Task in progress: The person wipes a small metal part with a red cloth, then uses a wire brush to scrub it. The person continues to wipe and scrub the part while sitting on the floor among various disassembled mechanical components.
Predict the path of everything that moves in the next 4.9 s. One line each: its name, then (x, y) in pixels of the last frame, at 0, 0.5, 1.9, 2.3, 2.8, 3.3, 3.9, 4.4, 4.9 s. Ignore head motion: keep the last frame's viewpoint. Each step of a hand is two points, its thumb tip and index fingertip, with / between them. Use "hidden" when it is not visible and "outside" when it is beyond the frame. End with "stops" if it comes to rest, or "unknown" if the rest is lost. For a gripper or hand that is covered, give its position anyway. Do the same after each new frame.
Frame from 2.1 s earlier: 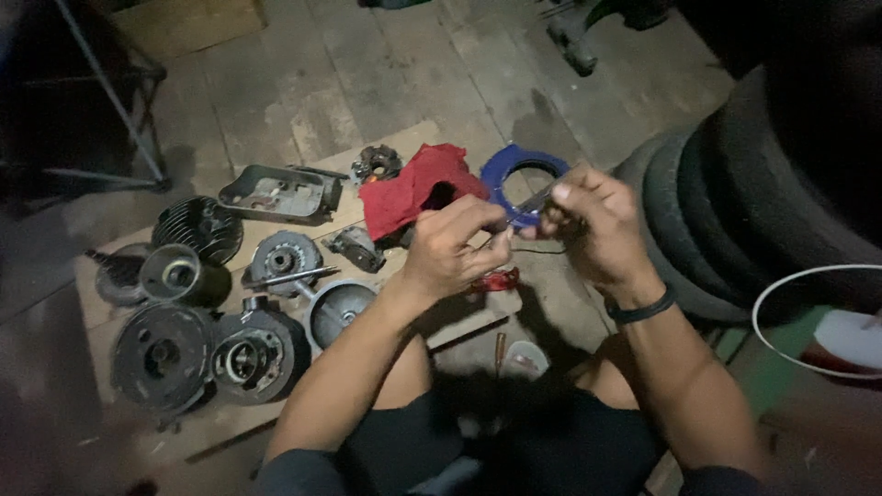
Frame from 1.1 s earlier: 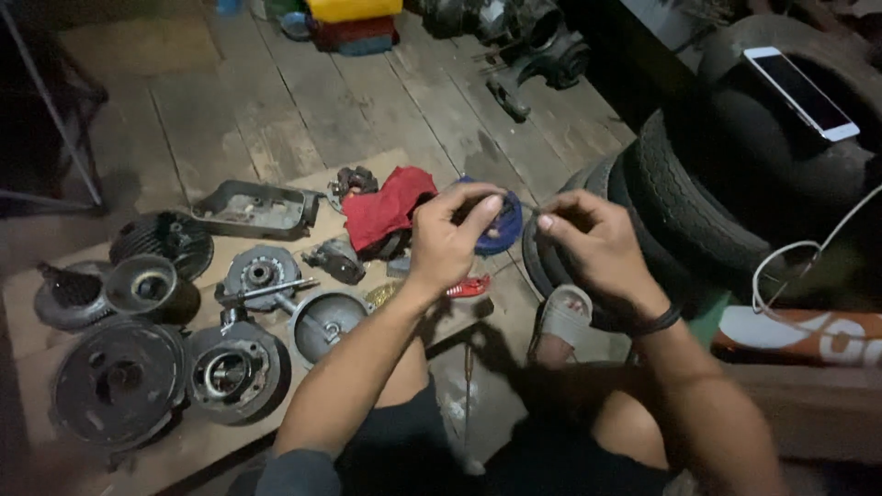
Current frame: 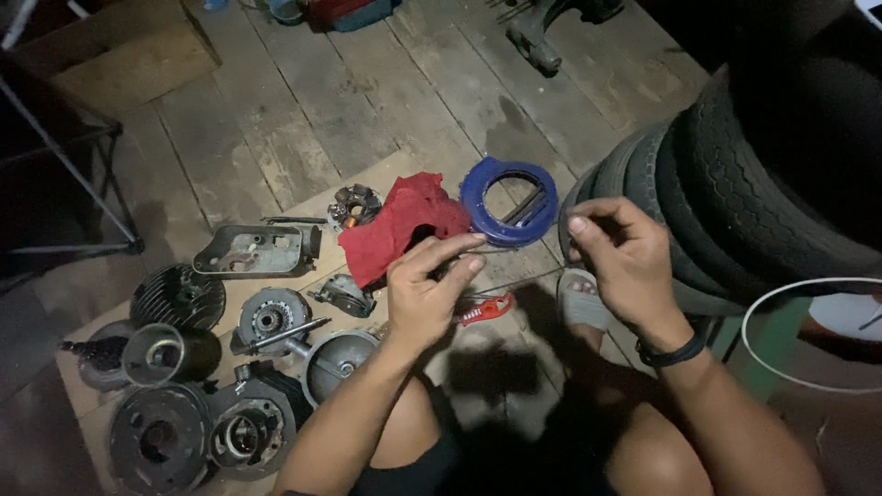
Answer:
thin dark wire: (521, 248) (534, 253) (537, 278) (535, 275) (533, 278) (539, 280) (545, 279) (540, 279) (546, 294)
left hand: (484, 258)/(482, 241) (496, 264)/(493, 241) (534, 275)/(531, 270) (517, 268)/(516, 262) (522, 272)/(517, 269) (536, 279)/(537, 275) (530, 274)/(528, 266) (530, 275)/(532, 265) (542, 288)/(541, 280)
right hand: (572, 217)/(574, 213) (577, 235)/(575, 228) (545, 277)/(547, 278) (562, 262)/(558, 272) (533, 286)/(546, 271) (540, 278)/(543, 281) (563, 256)/(560, 256) (544, 280)/(542, 271) (550, 285)/(549, 290)

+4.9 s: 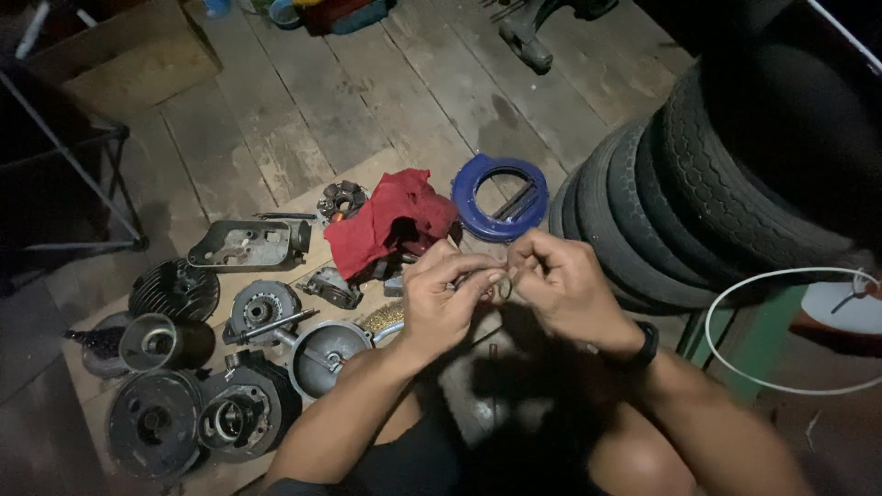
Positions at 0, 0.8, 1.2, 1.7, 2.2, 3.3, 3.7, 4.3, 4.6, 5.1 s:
thin dark wire: (507, 276) (492, 267) (497, 275) (489, 277) (465, 263) (471, 264) (476, 268) (474, 272) (475, 269) (470, 265)
left hand: (501, 269)/(499, 262) (489, 261)/(484, 255) (495, 268)/(492, 263) (482, 265)/(483, 272) (448, 255)/(450, 263) (459, 255)/(458, 263) (460, 260)/(459, 264) (462, 264)/(462, 269) (461, 261)/(460, 265) (455, 257)/(455, 263)
right hand: (514, 267)/(513, 273) (501, 273)/(504, 255) (496, 275)/(505, 266) (487, 277)/(498, 279) (493, 251)/(484, 245) (483, 264)/(481, 254) (477, 266)/(484, 260) (477, 271)/(480, 271) (479, 271)/(485, 270) (477, 265)/(477, 260)

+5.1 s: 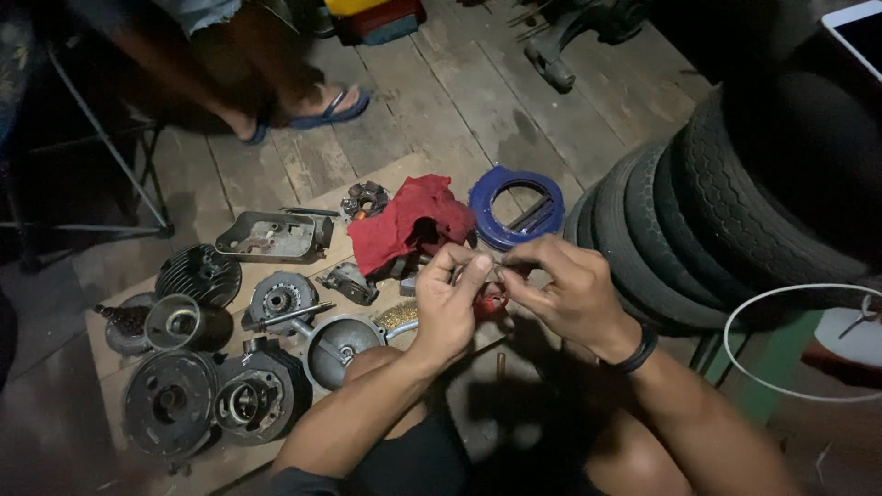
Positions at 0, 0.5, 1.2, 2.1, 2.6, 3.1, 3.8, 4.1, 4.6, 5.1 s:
left hand: (480, 257)/(480, 263) (487, 262)/(486, 268) (485, 264)/(485, 270) (488, 250)/(489, 245) (499, 258)/(498, 251) (499, 261)/(498, 252) (507, 269)/(505, 260) stops

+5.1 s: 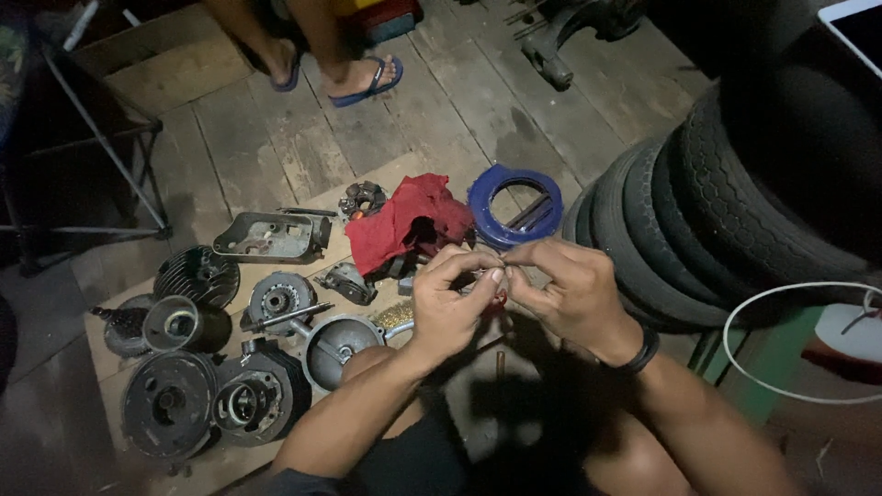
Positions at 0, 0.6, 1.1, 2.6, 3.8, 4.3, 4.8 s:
right hand: (505, 265)/(503, 265) (512, 260)/(512, 254) (499, 266)/(497, 266) (505, 262)/(502, 268) (510, 266)/(509, 262) (517, 253)/(515, 236) (511, 251)/(508, 245)

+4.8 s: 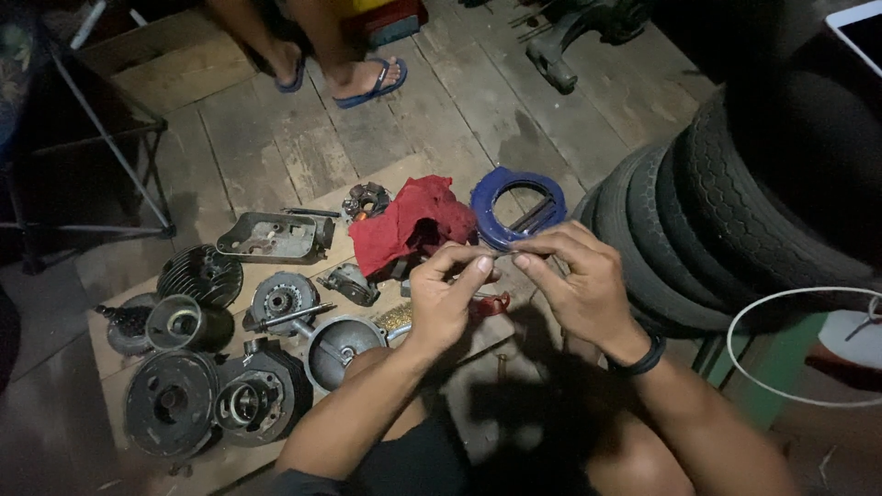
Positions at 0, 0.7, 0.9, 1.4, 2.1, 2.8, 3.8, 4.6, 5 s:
thin dark wire: (502, 256) (505, 260) (505, 260) (506, 263) (505, 268) (502, 278) (495, 275) (508, 264) (506, 266)
left hand: (493, 261)/(495, 257) (501, 266)/(497, 253) (500, 265)/(496, 256) (505, 270)/(499, 259) (501, 270)/(498, 264) (500, 281)/(497, 278) (490, 279)/(485, 281) (503, 268)/(500, 259) (502, 271)/(498, 263)
right hand: (516, 253)/(513, 247) (519, 254)/(520, 250) (520, 255)/(525, 251) (519, 257)/(526, 255) (512, 264)/(521, 260) (507, 276)/(509, 272) (500, 268)/(498, 265) (510, 264)/(514, 257) (512, 266)/(516, 259)

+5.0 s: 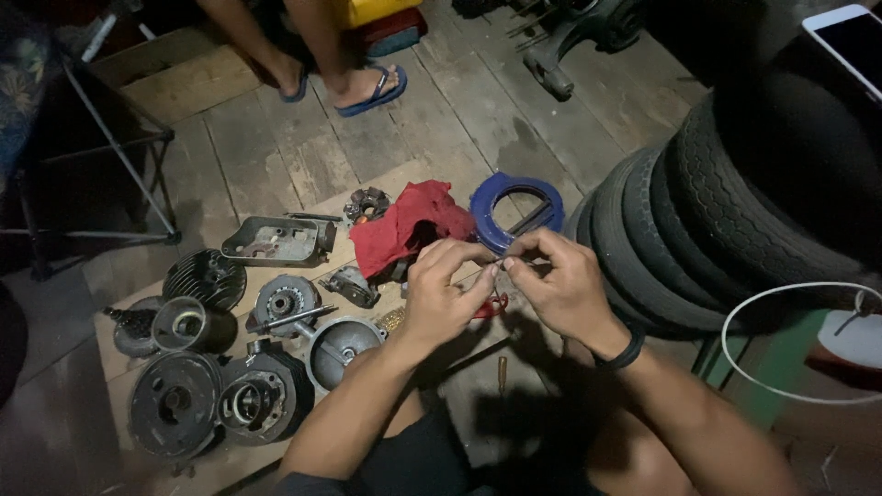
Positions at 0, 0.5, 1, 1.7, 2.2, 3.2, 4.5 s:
left hand: (495, 265)/(492, 258) (491, 274)/(489, 265) (487, 275)/(483, 275) (485, 266)/(478, 256) (494, 265)/(491, 263) stops
right hand: (506, 261)/(510, 254) (500, 268)/(502, 262) (497, 271)/(497, 269) (508, 254)/(507, 249) (498, 260)/(500, 256) (507, 258)/(506, 265) (504, 259)/(504, 264)

